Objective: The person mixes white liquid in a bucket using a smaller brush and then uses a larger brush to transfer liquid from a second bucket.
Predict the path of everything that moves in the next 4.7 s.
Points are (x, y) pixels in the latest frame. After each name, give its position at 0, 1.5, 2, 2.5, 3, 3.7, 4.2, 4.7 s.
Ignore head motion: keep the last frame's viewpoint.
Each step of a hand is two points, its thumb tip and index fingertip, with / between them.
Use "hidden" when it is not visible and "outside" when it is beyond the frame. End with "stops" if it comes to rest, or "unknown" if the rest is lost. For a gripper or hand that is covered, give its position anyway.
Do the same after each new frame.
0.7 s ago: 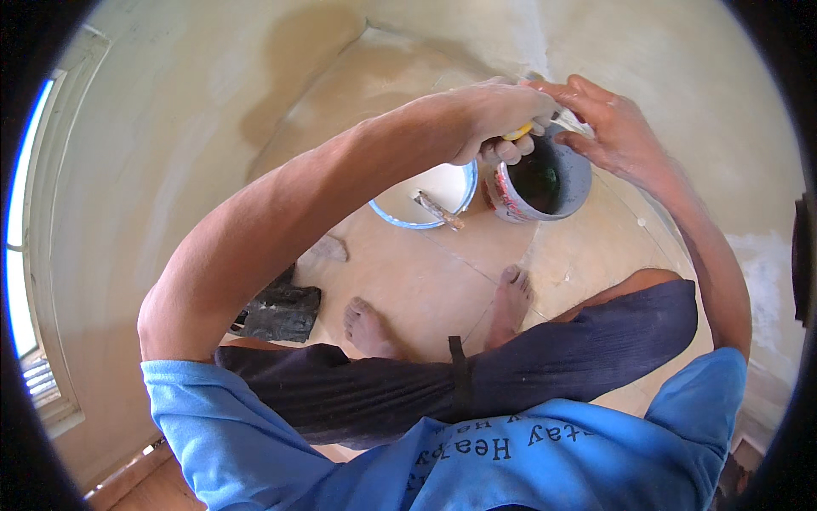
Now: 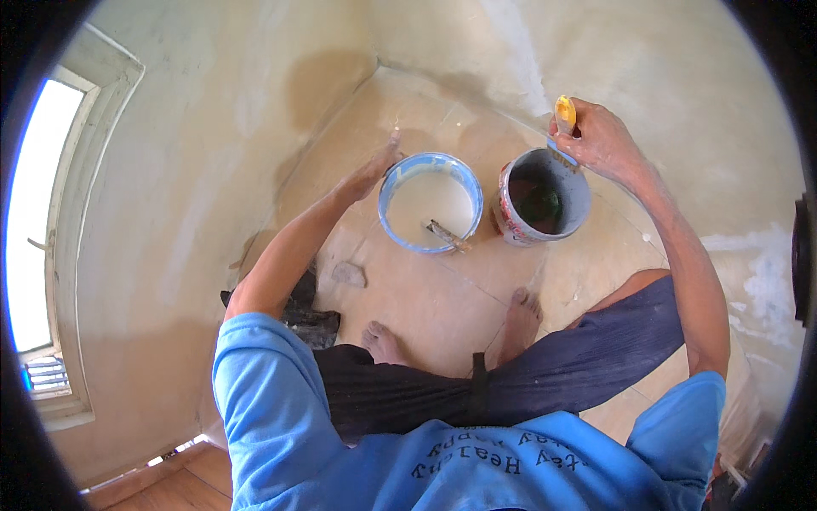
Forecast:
large yellow-handled paintbrush: (564, 133) (523, 107) (561, 90) hidden hidden hidden outside (690, 492)
blue-rimmed bucket of white liquid: (430, 203) (423, 165) (422, 138) hidden hidden hidden hidden hidden
small paint-stained brush: (447, 235) (459, 251) (466, 238) hidden hidden hidden outside (693, 462)
left hand: (398, 142)/(414, 159) (439, 244)/(448, 236) (451, 248)/(448, 218) unknown
right hand: (560, 132)/(567, 129) (500, 107)/(500, 91) (589, 96)/(575, 98) unknown

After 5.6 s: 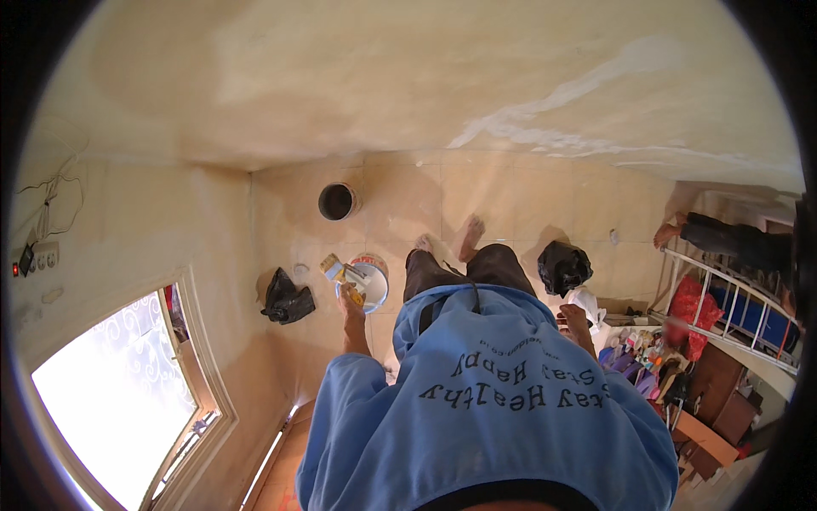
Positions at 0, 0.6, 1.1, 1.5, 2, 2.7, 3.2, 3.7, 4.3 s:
large yellow-handled paintbrush: (340, 275) (341, 273) (360, 255) (385, 238) (403, 213) (411, 200) (404, 194) (405, 201) (410, 211)
blue-rimmed bucket of white liquid: (364, 284) (371, 277) (396, 258) (415, 245) (427, 224) (438, 212) (436, 207) (434, 215) (436, 224)
small paint-stained brush: (356, 271) (360, 264) (386, 248) (407, 234) (418, 210) (426, 198) (422, 192) (422, 200) (425, 211)
left hand: (345, 283)/(346, 281) (346, 278)/(349, 278) (367, 263)/(372, 264) (389, 242)/(392, 244) (404, 223)/(410, 226) (414, 208)/(418, 210) (411, 200)/(415, 203) (409, 208)/(416, 211) (411, 218)/(418, 221)
right hand: (563, 307)/(560, 307) (578, 272)/(574, 274) (604, 248)/(601, 251) (600, 260)/(597, 262) (606, 253)/(602, 255) (609, 248)/(605, 250) (604, 252)/(599, 254) (598, 259)/(594, 261) (598, 257)/(594, 257)

